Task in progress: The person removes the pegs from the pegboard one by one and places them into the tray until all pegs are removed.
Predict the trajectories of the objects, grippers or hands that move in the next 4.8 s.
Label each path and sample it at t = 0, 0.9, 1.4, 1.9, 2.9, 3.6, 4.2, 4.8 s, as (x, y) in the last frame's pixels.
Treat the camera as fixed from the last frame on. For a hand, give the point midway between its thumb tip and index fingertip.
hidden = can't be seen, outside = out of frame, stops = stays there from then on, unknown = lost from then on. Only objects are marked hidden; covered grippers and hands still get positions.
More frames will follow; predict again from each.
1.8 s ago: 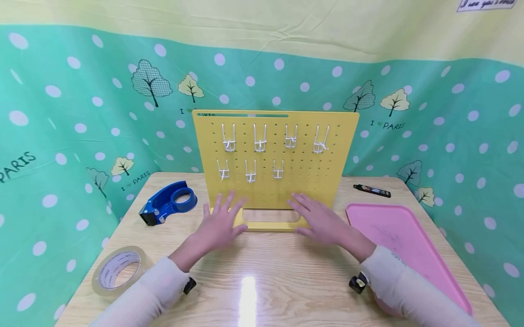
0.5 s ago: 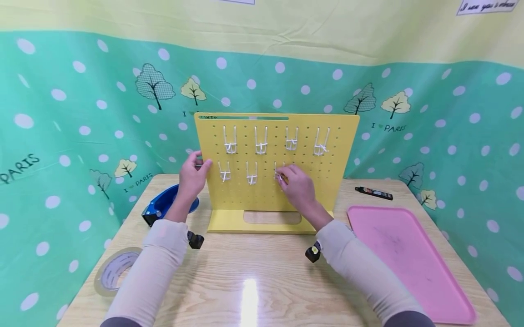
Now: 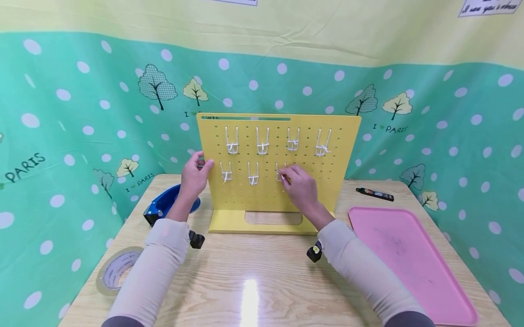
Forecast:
white wire peg hook: (280, 173) (280, 172) (280, 172) (280, 172) (352, 200) (362, 216) stops
right hand: (277, 174) (277, 174) (276, 174) (278, 173) (353, 200) (362, 218) (358, 218) (368, 205)

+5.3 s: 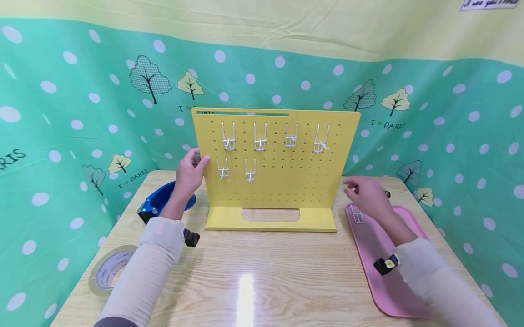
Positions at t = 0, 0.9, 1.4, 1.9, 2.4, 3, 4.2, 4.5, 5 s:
white wire peg hook: (251, 171) (251, 171) (250, 171) (249, 171) (249, 170) (262, 179) (335, 193) (352, 194) (375, 200)
right hand: (344, 186) (263, 178) (246, 176) (245, 174) (245, 174) (259, 183) (335, 195) (353, 197) (375, 202)

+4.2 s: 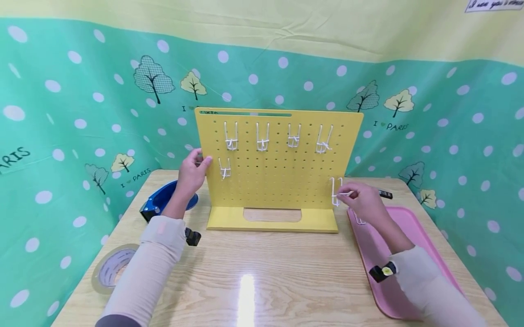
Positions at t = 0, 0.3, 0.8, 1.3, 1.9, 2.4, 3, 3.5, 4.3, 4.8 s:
white wire peg hook: (337, 193) (355, 195) (378, 201) (379, 217) stops
right hand: (337, 196) (355, 198) (377, 204) (379, 219) (381, 223) (381, 223) (389, 206) (362, 191) (289, 181) (243, 174)

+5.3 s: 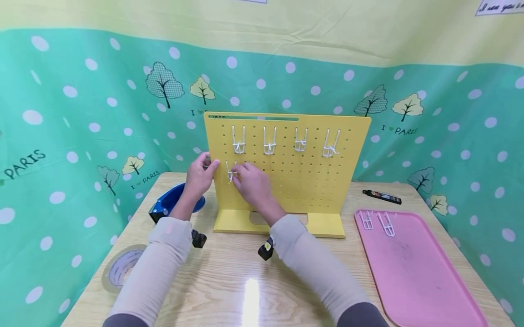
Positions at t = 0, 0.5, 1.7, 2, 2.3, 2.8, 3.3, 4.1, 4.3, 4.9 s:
white wire peg hook: (231, 172) (231, 172) (239, 177) (254, 181) (271, 184) (298, 189) (329, 195) (388, 202) (396, 205) (405, 221)
right hand: (228, 174) (228, 173) (235, 179) (251, 184) (268, 187) (296, 192) (328, 197) (386, 203) (395, 206) (405, 223)

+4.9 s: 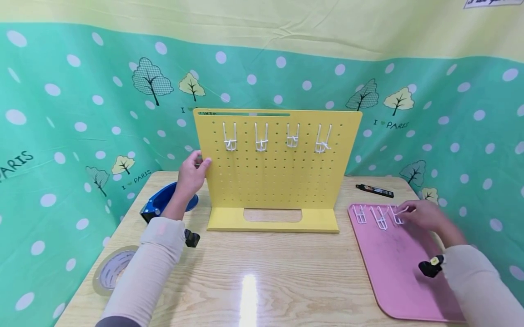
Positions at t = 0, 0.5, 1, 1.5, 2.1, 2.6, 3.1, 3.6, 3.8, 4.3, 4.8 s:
white wire peg hook: (323, 141) (323, 141) (323, 141) (323, 141) (323, 141) (323, 141) (322, 140) (323, 141) (323, 141) (331, 142) (361, 157)
right hand: (398, 216) (393, 219) (399, 214) (400, 186) (356, 158) (325, 146) (321, 142) (322, 141) (322, 141) (329, 144) (360, 161)

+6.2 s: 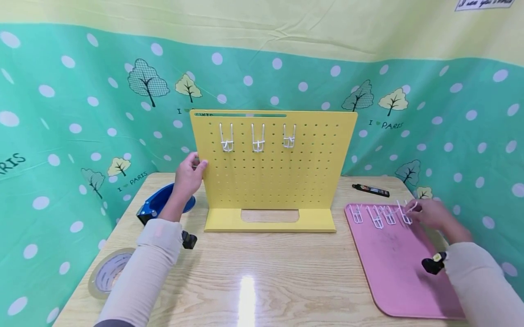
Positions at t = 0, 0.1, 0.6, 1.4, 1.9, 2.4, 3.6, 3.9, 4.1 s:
right hand: (407, 216) (407, 218) (407, 221) (419, 208) (401, 186) (357, 171) (287, 139) stops

